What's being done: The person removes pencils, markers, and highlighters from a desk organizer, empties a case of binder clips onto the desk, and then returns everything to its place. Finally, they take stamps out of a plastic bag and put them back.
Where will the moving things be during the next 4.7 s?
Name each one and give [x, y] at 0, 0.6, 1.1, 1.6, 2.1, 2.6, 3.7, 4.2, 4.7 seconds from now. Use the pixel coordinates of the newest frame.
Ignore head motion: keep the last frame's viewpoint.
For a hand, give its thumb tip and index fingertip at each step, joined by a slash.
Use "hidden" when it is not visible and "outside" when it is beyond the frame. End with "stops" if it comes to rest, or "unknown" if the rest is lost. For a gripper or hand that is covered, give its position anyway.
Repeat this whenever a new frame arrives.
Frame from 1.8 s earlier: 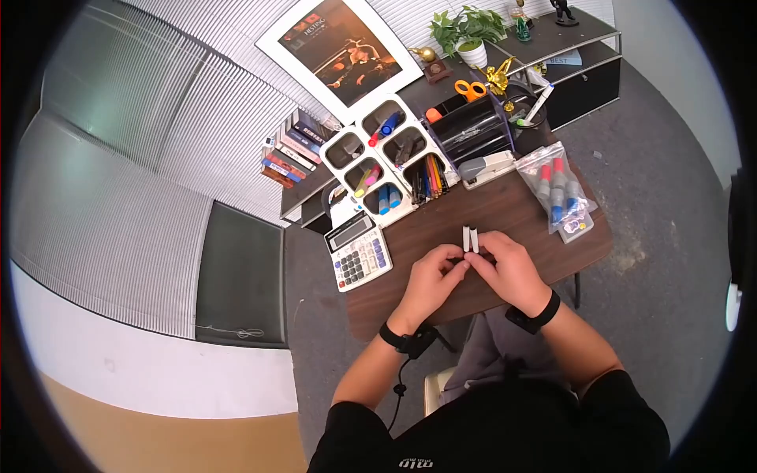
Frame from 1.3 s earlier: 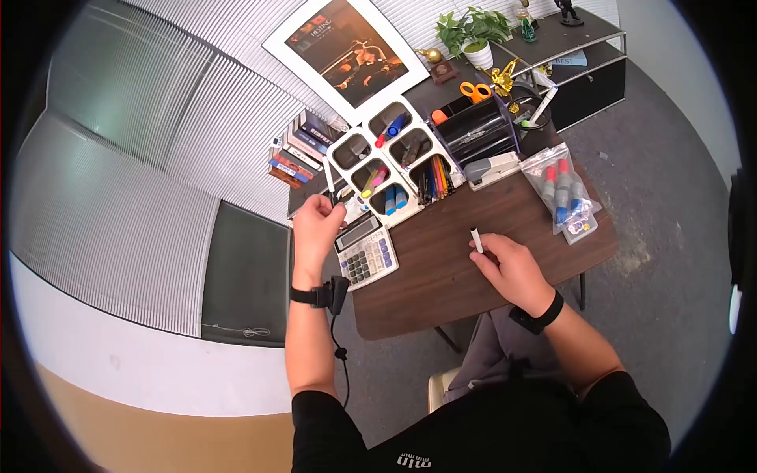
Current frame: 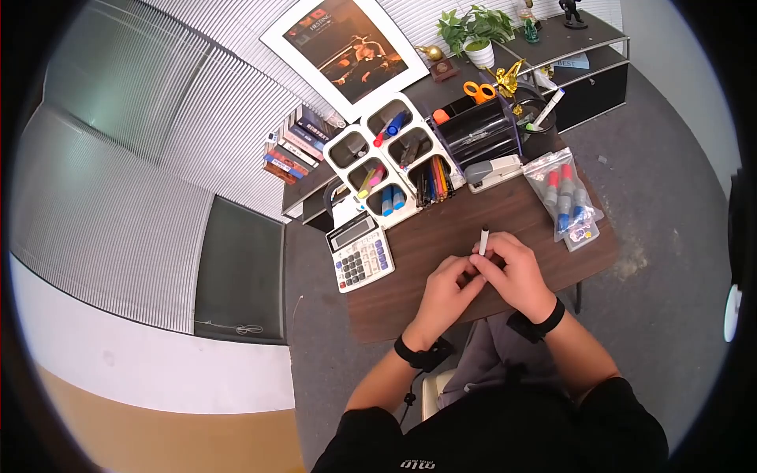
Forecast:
white pen with black cap: [484, 244] [332, 169] [354, 155] hidden hidden hidden hidden hidden hidden
pink and yellow highlighters: [371, 180] [371, 180] [373, 180] [360, 185] [465, 249] [459, 248] [445, 248] [444, 246] [376, 206]
left hand: [485, 278]/[478, 269] [330, 186]/[320, 198] [376, 192]/[368, 172] [346, 201]/[341, 189] [437, 264]/[435, 246] [458, 276]/[448, 257] [454, 270]/[451, 241] [458, 274]/[460, 253] [371, 223]/[391, 217]
right hand: [478, 261]/[479, 249] [470, 266]/[472, 261] [471, 266]/[472, 263] [472, 267]/[475, 264] [468, 274]/[476, 266] [470, 269]/[472, 257] [471, 281]/[459, 247] [467, 285]/[458, 244] [468, 280]/[461, 258]

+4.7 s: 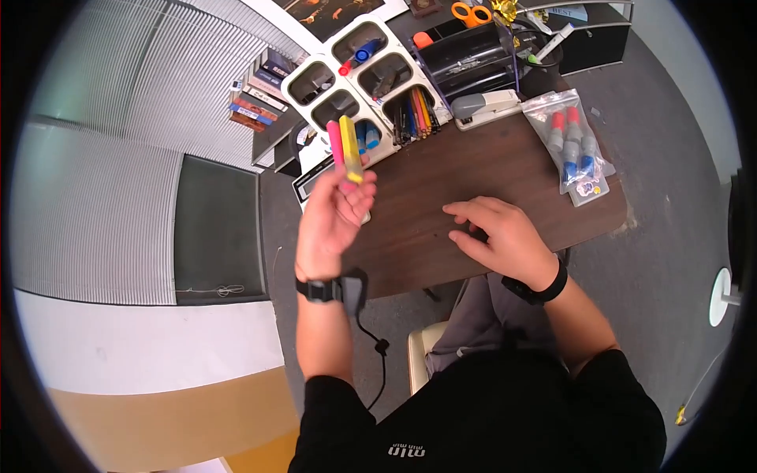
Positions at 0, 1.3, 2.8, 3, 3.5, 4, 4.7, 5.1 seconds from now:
pink and yellow highlighters: [344, 147] [339, 112] stops
pair of blue highlighters: [368, 137] [365, 138] [452, 213] [446, 217] [436, 217] [365, 149] [363, 137] [363, 137]
left hand: [338, 167]/[363, 159] [361, 154]/[359, 136] [453, 238]/[448, 211] [452, 237]/[446, 215] [449, 237]/[441, 223] [355, 146]/[371, 162] [459, 177]/[465, 184] [450, 169]/[460, 172]
right hand: [459, 235]/[451, 209] [461, 235]/[460, 220] [458, 238]/[458, 208] [457, 237]/[454, 208] [457, 241]/[451, 205] [456, 237]/[454, 206] [461, 227]/[458, 202] [460, 219]/[458, 193]

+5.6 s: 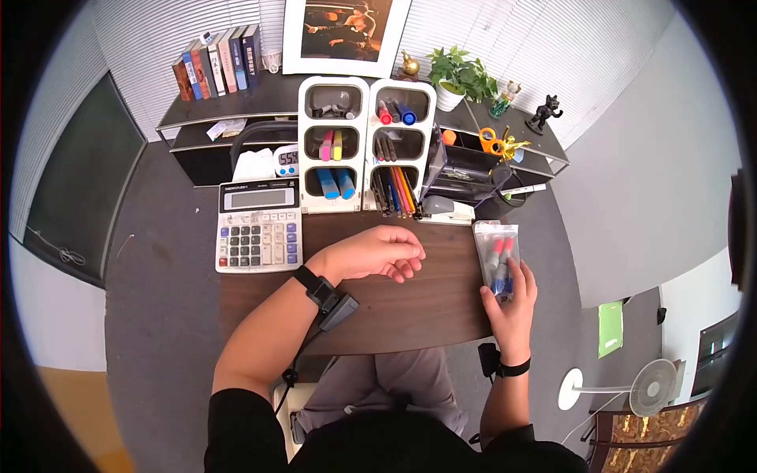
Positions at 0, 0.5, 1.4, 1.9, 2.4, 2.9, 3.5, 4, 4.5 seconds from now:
plastic bag of stamps: [499, 260] [462, 278] [504, 273] [489, 266] stops
translucent plastic case with stickers: [487, 242] [487, 242] [487, 242] [454, 297] [460, 298] hidden hidden [443, 329] [444, 329]
left hand: [416, 251]/[421, 257] [422, 256]/[427, 263] [423, 268]/[427, 268] [421, 270]/[426, 270] [429, 279]/[417, 284] [427, 349]/[416, 350] [386, 370]/[384, 367] [414, 272]/[416, 264] [409, 295]/[410, 281]
right hand: [490, 290]/[513, 263] [480, 311]/[490, 282] [496, 303]/[510, 280] [495, 286]/[505, 269] [469, 315]/[478, 294] [460, 325]/[463, 307] [434, 333]/[440, 313] [452, 333]/[463, 311] [464, 342]/[469, 320]

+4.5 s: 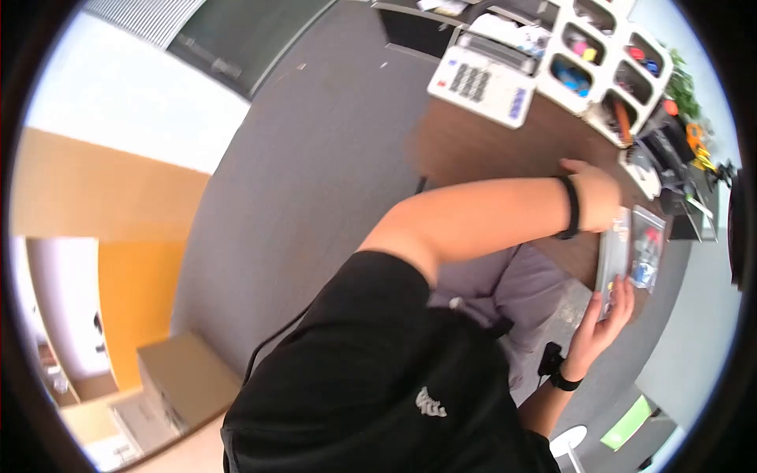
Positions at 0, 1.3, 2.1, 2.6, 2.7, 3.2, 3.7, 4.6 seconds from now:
translucent plastic case with stickers: [613, 260] [618, 220] [635, 217] [634, 219] [632, 216] [635, 217] [613, 216] [625, 208]
pile of small silver clips: hidden hidden hidden hidden hidden hidden [572, 221] [582, 203]
left hand: [584, 220]/[589, 209] [589, 200]/[590, 171] [586, 255]/[603, 165] [589, 240]/[598, 162] [586, 240]/[595, 163] [591, 231]/[602, 161] [558, 183]/[567, 167] [563, 156]/[558, 149]
right hand: [601, 295]/[618, 277] [593, 231]/[592, 231] [599, 228]/[594, 229] [607, 229]/[601, 225] [603, 229]/[598, 225] [602, 227]/[598, 225] [588, 236]/[597, 223] [575, 240]/[587, 226]

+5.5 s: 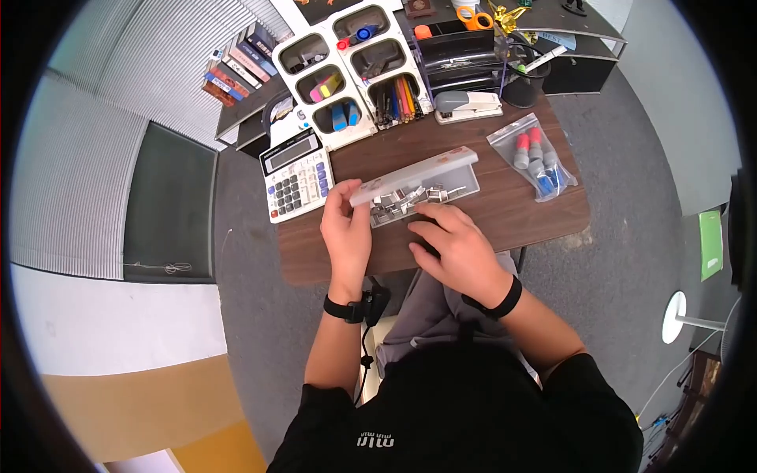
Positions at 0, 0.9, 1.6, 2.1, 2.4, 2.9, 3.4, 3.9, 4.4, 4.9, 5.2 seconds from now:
translucent plastic case with stickers: [418, 189] [419, 179] [423, 183] [426, 186] [428, 186] [428, 190] [407, 164] [422, 168] [416, 169] [407, 166] [409, 167]
pile of small silver clips: [409, 201] [402, 198] [412, 202] [408, 206] [411, 202] [419, 217] stops
small silver clip: hidden hidden hidden hidden hidden hidden [460, 199] [460, 199] [446, 190] [414, 177] [395, 170]
left hand: [362, 195]/[358, 183] [360, 187]/[359, 177] [364, 193]/[364, 181] [374, 192]/[370, 181] [378, 200]/[383, 185] [372, 199]/[378, 188] [355, 164]/[364, 153] [383, 157]/[386, 146] [385, 158]/[393, 146] [378, 151]/[389, 144] [378, 151]/[387, 144]
right hand: [419, 248]/[417, 228] [416, 245]/[414, 216] [427, 243]/[420, 226] [459, 222]/[458, 190] [451, 224]/[452, 185] [449, 227]/[450, 195] [485, 223]/[483, 198] [485, 203]/[479, 181] [485, 200]/[478, 179] [494, 202]/[490, 176] [471, 200]/[469, 190]

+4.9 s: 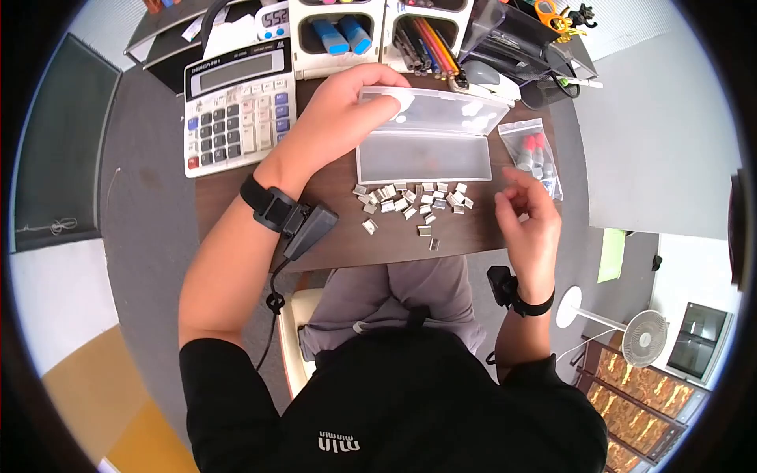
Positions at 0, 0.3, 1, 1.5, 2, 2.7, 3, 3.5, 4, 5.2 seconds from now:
small silver clip: [473, 165] [454, 148] stops
small silver clip: [468, 203] [468, 203] [484, 185] [477, 146] stops
small silver clip: [458, 209] [458, 209] [458, 209] [475, 188] [463, 152] stops
small silver clip: hidden [459, 197] [459, 197] [459, 197] [456, 202] [447, 153] stops
small silver clip: [461, 188] [461, 188] [461, 188] [461, 188] [461, 188] [461, 188] [467, 194] [471, 161] stops
right hand: [500, 200]/[507, 174] [486, 196]/[490, 185] [490, 189]/[493, 184] [485, 197]/[486, 188] [462, 212]/[466, 199] [471, 197]/[476, 184] [471, 204]/[477, 195] [470, 198]/[476, 183] [471, 198]/[478, 189] [454, 220]/[457, 209]

